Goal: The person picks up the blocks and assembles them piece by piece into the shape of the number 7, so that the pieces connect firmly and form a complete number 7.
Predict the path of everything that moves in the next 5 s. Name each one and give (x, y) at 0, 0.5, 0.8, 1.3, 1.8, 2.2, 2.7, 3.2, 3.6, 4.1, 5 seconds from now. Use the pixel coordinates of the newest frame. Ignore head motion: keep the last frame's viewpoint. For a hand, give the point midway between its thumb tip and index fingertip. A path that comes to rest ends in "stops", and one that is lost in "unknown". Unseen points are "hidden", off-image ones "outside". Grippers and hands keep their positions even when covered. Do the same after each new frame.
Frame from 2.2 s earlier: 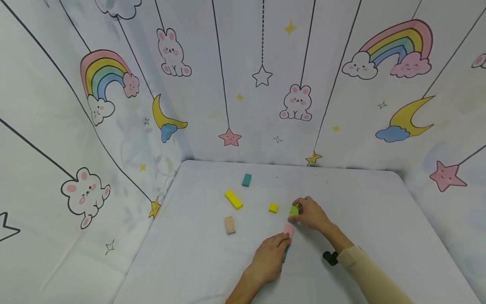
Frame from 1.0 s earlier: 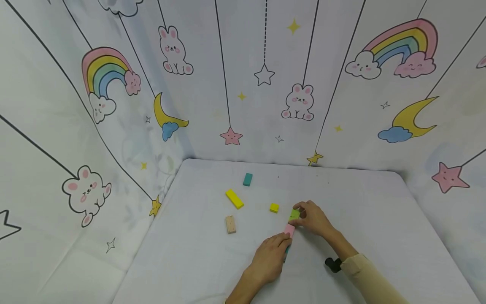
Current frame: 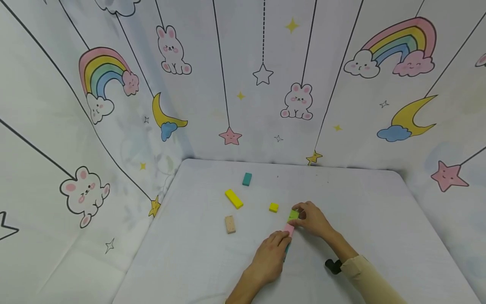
right hand: (293, 218) (293, 218) (293, 218) (292, 220) (292, 220) (294, 219) (291, 215) (287, 209) (289, 213) (280, 206) (247, 201)

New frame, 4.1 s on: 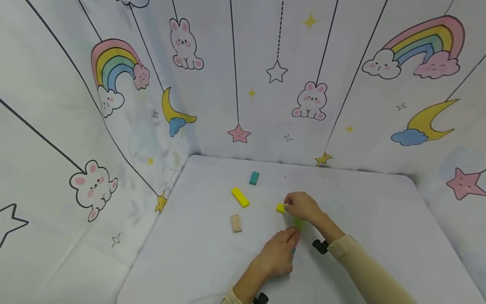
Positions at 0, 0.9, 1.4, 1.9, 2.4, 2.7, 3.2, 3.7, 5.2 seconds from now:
long yellow block: (241, 197) (241, 197) (241, 197) (239, 196) (240, 197) (239, 197) (240, 197) (243, 199) (257, 198)
right hand: (287, 207) (255, 201) (249, 199) (242, 200) (238, 200) (238, 199) (242, 198) (247, 200) (258, 198)

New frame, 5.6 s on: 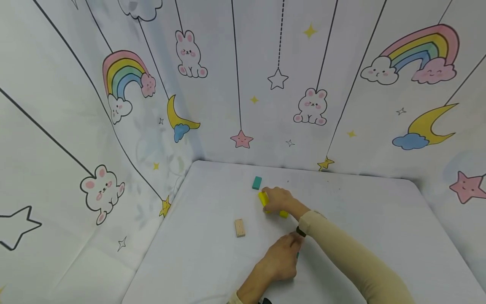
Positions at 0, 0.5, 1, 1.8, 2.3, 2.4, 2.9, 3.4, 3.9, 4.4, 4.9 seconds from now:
long yellow block: (264, 200) (268, 198) (274, 196) (282, 195) (287, 195) (288, 195) (292, 196) (295, 198) (297, 199) (300, 200) (303, 202)
right hand: (265, 201) (268, 198) (275, 195) (283, 194) (288, 194) (289, 194) (293, 196) (296, 197) (298, 199) (300, 200) (303, 202)

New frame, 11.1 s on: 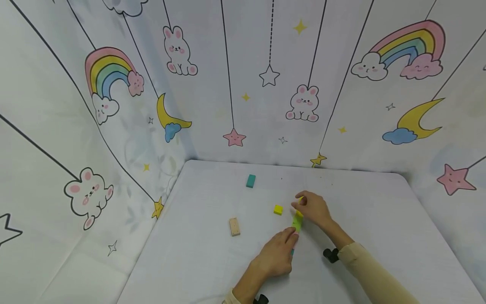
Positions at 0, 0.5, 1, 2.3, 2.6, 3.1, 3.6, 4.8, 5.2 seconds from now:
small yellow cube: (278, 209) (278, 209) (278, 210) (279, 208) (279, 207) (279, 204) (280, 202) (284, 196) (287, 196)
right hand: (297, 202) (284, 207) (280, 211) (281, 208) (281, 207) (282, 204) (283, 202) (288, 196) (291, 195)

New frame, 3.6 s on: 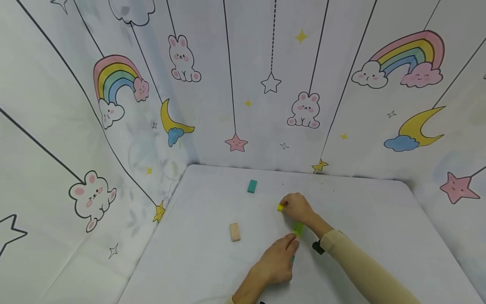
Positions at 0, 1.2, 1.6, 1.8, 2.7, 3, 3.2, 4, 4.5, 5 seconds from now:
small yellow cube: (281, 208) (285, 202) (288, 201) (289, 201) (295, 200) (296, 199) (297, 199) (298, 198) (300, 197) (304, 199)
right hand: (284, 208) (289, 202) (291, 201) (293, 200) (299, 199) (301, 199) (301, 199) (301, 198) (304, 197) (308, 198)

